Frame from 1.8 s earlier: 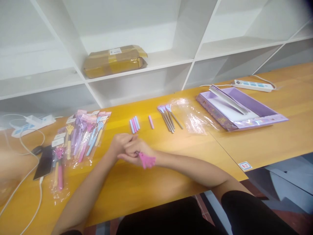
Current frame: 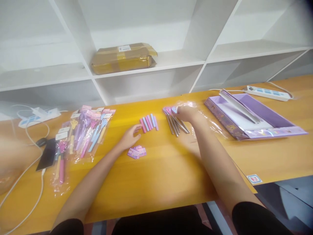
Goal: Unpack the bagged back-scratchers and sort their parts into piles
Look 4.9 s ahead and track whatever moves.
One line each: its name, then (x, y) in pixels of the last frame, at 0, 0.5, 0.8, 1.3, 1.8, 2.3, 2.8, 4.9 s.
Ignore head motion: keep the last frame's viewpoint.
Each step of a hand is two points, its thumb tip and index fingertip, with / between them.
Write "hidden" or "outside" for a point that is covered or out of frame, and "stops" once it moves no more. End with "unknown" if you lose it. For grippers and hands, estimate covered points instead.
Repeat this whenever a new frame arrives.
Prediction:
blue back-scratcher with metal shaft: (99, 132) (99, 132) (100, 125) (105, 140) (138, 154) (142, 156) (141, 148) (149, 136)
blue handle grip: (93, 145) (95, 148) (97, 150) (99, 153) (115, 174) (117, 173) hidden (144, 145)
pink label card: (106, 116) (106, 116) (105, 116) (118, 111) (140, 125) (144, 126) (146, 129) hidden
clear plastic bag: (99, 132) (99, 132) (100, 125) (106, 138) (136, 152) (137, 152) (139, 145) hidden
left hand: (140, 135)/(144, 126) (108, 127)/(103, 122) (104, 128)/(102, 126) (114, 126)/(116, 118) (142, 143)/(143, 138) (137, 145)/(144, 132) (137, 147)/(143, 129) (150, 142)/(150, 149)
right hand: (174, 115)/(178, 116) (170, 115)/(175, 118) (168, 116)/(174, 119) (150, 118)/(151, 117) (145, 126)/(143, 128) (152, 118)/(153, 121) (147, 124)/(149, 125) unknown

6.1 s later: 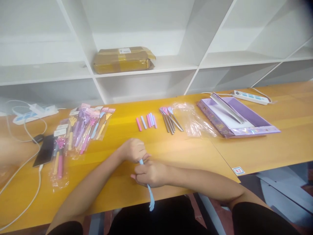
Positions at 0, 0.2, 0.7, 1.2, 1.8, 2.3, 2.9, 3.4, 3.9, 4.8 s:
blue back-scratcher with metal shaft: (148, 185) (148, 185) (158, 179) (178, 122) (175, 114) (175, 116) (175, 118) hidden hidden hidden
blue handle grip: (141, 161) (140, 160) (116, 126) (127, 131) (133, 124) (139, 123) stops
yellow back-scratcher with metal shaft: (105, 123) (105, 123) (105, 123) (105, 123) (105, 123) (105, 123) (107, 119) (126, 120) (146, 126) (144, 135)
yellow handle grip: (101, 132) (101, 132) (101, 132) (101, 132) (101, 132) (101, 132) hidden hidden hidden (120, 165)
pink label card: (111, 110) (111, 110) (111, 110) (111, 110) (111, 110) (111, 110) (110, 111) (138, 114) (148, 116) (139, 115)
clear plastic bag: (105, 123) (105, 123) (105, 123) (105, 123) (105, 123) (105, 123) (107, 119) (127, 120) (142, 126) (133, 144)
left hand: (149, 154)/(139, 156) (147, 152)/(138, 155) (121, 125)/(117, 131) (124, 138)/(128, 133) (131, 129)/(134, 124) (138, 130)/(139, 124) (109, 126)/(103, 118) (119, 126)/(119, 121) (139, 132)/(132, 137) (142, 134)/(140, 123)
right hand: (132, 177)/(143, 179) (133, 177)/(143, 179) (150, 196)/(170, 198) (179, 123)/(177, 127) (176, 113)/(177, 116) unknown

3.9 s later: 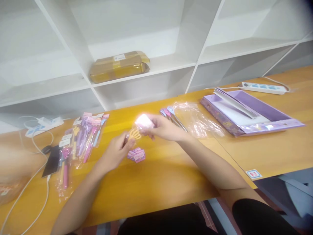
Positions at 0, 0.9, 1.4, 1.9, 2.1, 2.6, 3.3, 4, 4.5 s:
yellow back-scratcher with metal shaft: (130, 140) hidden (135, 146) (131, 146) (131, 149) (115, 140) (127, 149) (135, 140) (145, 153)
yellow handle grip: hidden (115, 177) (118, 175) (117, 175) (118, 175) (119, 169) (139, 154) (139, 153) (148, 150)
pink label card: (144, 122) (134, 122) (138, 124) (141, 125) (143, 127) (135, 143) (129, 147) stops
clear plastic bag: (132, 137) (125, 155) (128, 155) (127, 154) (129, 155) (118, 143) (110, 109) (196, 120) (196, 120)
left hand: (135, 140)/(129, 145) (137, 143)/(137, 129) (139, 144)/(140, 132) (140, 145)/(140, 136) (142, 145)/(143, 137) (126, 132)/(122, 136) (140, 160)/(144, 161) (146, 146)/(150, 143) (147, 153)/(147, 154)
right hand: (139, 134)/(142, 129) (138, 128)/(137, 124) (144, 127)/(144, 128) (151, 117)/(145, 122) (144, 123)/(145, 125) (135, 134)/(138, 137) (130, 67)/(132, 82) (183, 86)/(184, 88) (149, 151)/(146, 151)

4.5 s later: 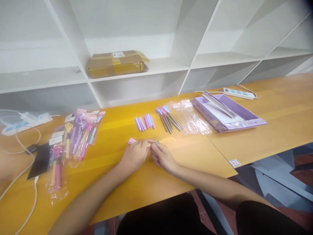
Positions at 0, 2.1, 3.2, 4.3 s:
yellow back-scratcher with metal shaft: (153, 143) (171, 119) (172, 117) (172, 117)
yellow handle grip: (148, 145) (138, 127) stops
blue back-scratcher with metal shaft: (95, 127) (98, 121) (127, 143) (131, 147)
blue handle grip: (92, 137) hidden (119, 159) (123, 166)
pink label card: (102, 114) (101, 114) (142, 114) (139, 120)
clear plastic bag: (95, 127) (98, 121) (127, 142) (130, 148)
left hand: (147, 147)/(148, 149) (108, 127)/(107, 124) (138, 131)/(136, 134) (142, 135)/(138, 144)
right hand: (151, 144)/(146, 145) (168, 114)/(174, 118) (140, 117)/(139, 115) (148, 117)/(149, 118)

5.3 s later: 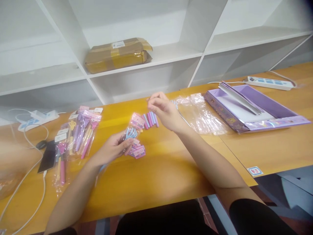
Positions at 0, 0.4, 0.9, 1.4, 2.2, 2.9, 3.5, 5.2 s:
blue back-scratcher with metal shaft: (124, 142) (123, 142) (124, 142) (125, 143) (126, 147) (152, 148) (151, 145) hidden
blue handle grip: (103, 168) hidden (101, 169) (91, 180) hidden (132, 164) (143, 151) (132, 123)
pink label card: (137, 121) (137, 121) (137, 122) (140, 125) (137, 137) (135, 144) (135, 144) hidden
clear plastic bag: (126, 140) (124, 140) (125, 140) (127, 141) (122, 148) (224, 93) (197, 112) hidden
left hand: (135, 138)/(129, 147) (135, 137)/(129, 146) (134, 141)/(129, 149) (135, 143)/(130, 150) (135, 138)/(136, 142) (152, 157)/(155, 156) (153, 159)/(150, 160) (135, 125)/(138, 122)
right hand: (147, 109)/(148, 114) (138, 123)/(143, 118) (141, 119)/(140, 119) (140, 120)/(141, 124) (128, 113)/(130, 121) (216, 60)/(218, 74) (150, 155)/(148, 150) unknown

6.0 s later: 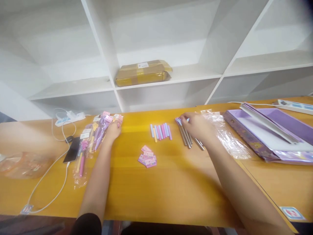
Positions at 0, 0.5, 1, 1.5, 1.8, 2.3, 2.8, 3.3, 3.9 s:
pink back-scratcher with metal shaft: (124, 139) (150, 142) (159, 144) (148, 144) (149, 141) (147, 138) (137, 138) (173, 129) (200, 147)
pink label card: (134, 122) (160, 124) (165, 130) (163, 129) (164, 129) (168, 125) (149, 150) hidden hidden
clear plastic bag: (124, 139) (150, 142) (159, 144) (149, 143) (150, 140) (152, 137) (129, 119) (177, 113) (248, 91)
right hand: (183, 118)/(182, 122) (164, 126)/(163, 126) (169, 131)/(168, 137) (174, 123)/(174, 118) (176, 123)/(171, 130) (174, 119)/(174, 124) (148, 144)/(146, 140) (174, 114)/(178, 114) (266, 64)/(262, 72)

